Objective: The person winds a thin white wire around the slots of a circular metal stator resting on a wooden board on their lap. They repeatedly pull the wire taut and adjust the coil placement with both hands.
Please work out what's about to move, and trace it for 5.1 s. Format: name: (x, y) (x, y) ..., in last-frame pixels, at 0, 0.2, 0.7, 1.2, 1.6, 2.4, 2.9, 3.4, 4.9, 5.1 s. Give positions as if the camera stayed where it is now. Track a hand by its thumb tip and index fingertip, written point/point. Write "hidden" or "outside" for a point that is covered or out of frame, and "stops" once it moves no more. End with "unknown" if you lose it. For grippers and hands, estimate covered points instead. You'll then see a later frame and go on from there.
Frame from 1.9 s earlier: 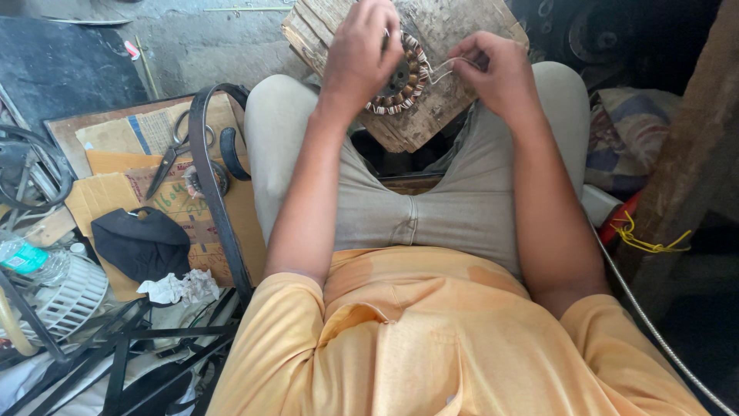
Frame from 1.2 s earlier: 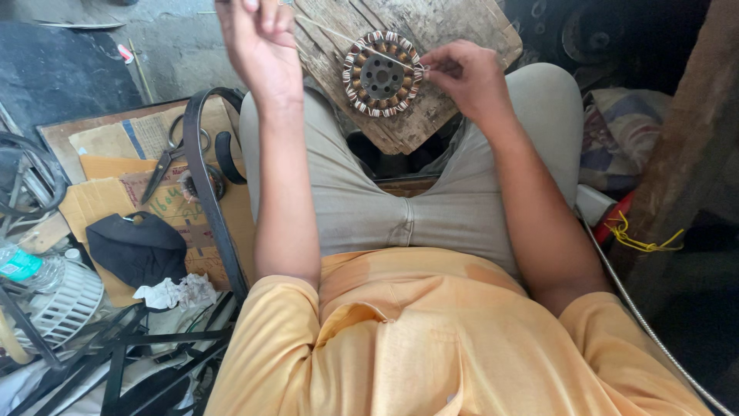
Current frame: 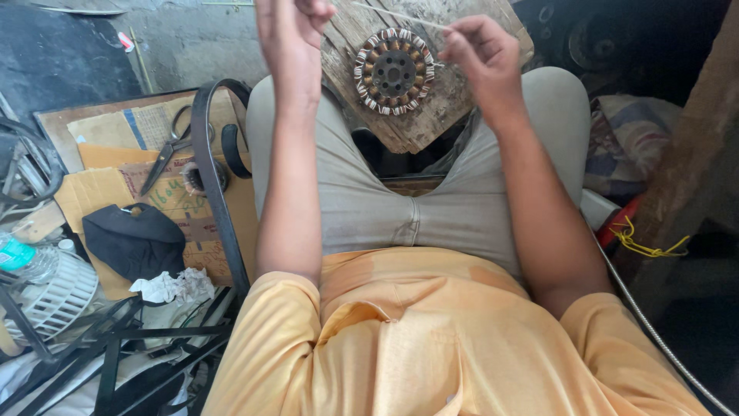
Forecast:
thin white wire: (402, 16) (422, 27) (416, 26) (421, 22) stops
right hand: (450, 39)/(445, 35) (472, 30)/(471, 27) (458, 40)/(461, 35) (456, 42)/(461, 33) (462, 37)/(465, 30) (465, 34)/(466, 28) (464, 37)/(465, 29) (458, 43)/(464, 35) (469, 32)/(469, 27) (469, 32)/(468, 27)

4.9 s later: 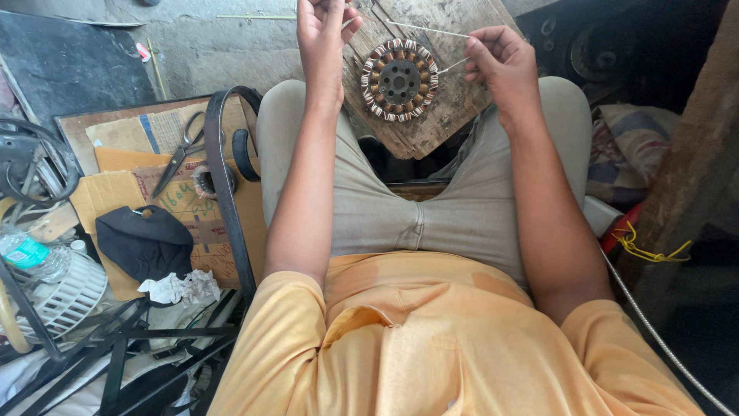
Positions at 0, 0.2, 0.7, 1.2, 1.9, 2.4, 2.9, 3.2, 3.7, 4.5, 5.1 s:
thin white wire: (425, 29) (424, 29) (423, 30) (422, 31) (422, 31) (414, 29) (390, 27) (391, 18) (384, 21) (385, 22) (399, 33)
left hand: outside outside outside outside outside outside outside outside outside outside (385, 17)/(384, 2)
right hand: (470, 43)/(470, 39) (470, 43)/(469, 39) (470, 44)/(471, 38) (469, 44)/(469, 40) (469, 44)/(469, 40) (470, 45)/(470, 40) (466, 50)/(467, 41) (454, 59)/(452, 51) (444, 73)/(440, 53) (440, 72)/(447, 70) (446, 62)/(446, 61)

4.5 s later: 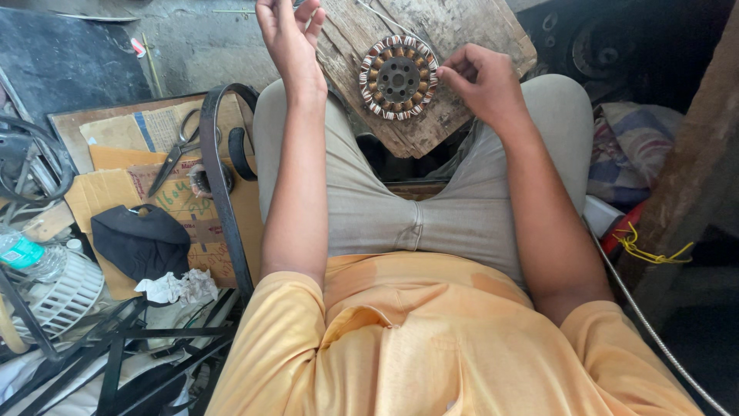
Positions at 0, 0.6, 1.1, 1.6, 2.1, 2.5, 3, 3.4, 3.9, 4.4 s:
thin white wire: (385, 18) (399, 30) (405, 30) (402, 29) (400, 30) (401, 33) (400, 34) (370, 21) (400, 35) (392, 36)
left hand: outside (384, 14)/outside (380, 27)/(400, 14) (378, 28)/(399, 20) (378, 26)/(392, 17) (375, 30)/(395, 27) (379, 30)/(392, 28) outside (390, 41)/(401, 29) (383, 29)/(382, 30)

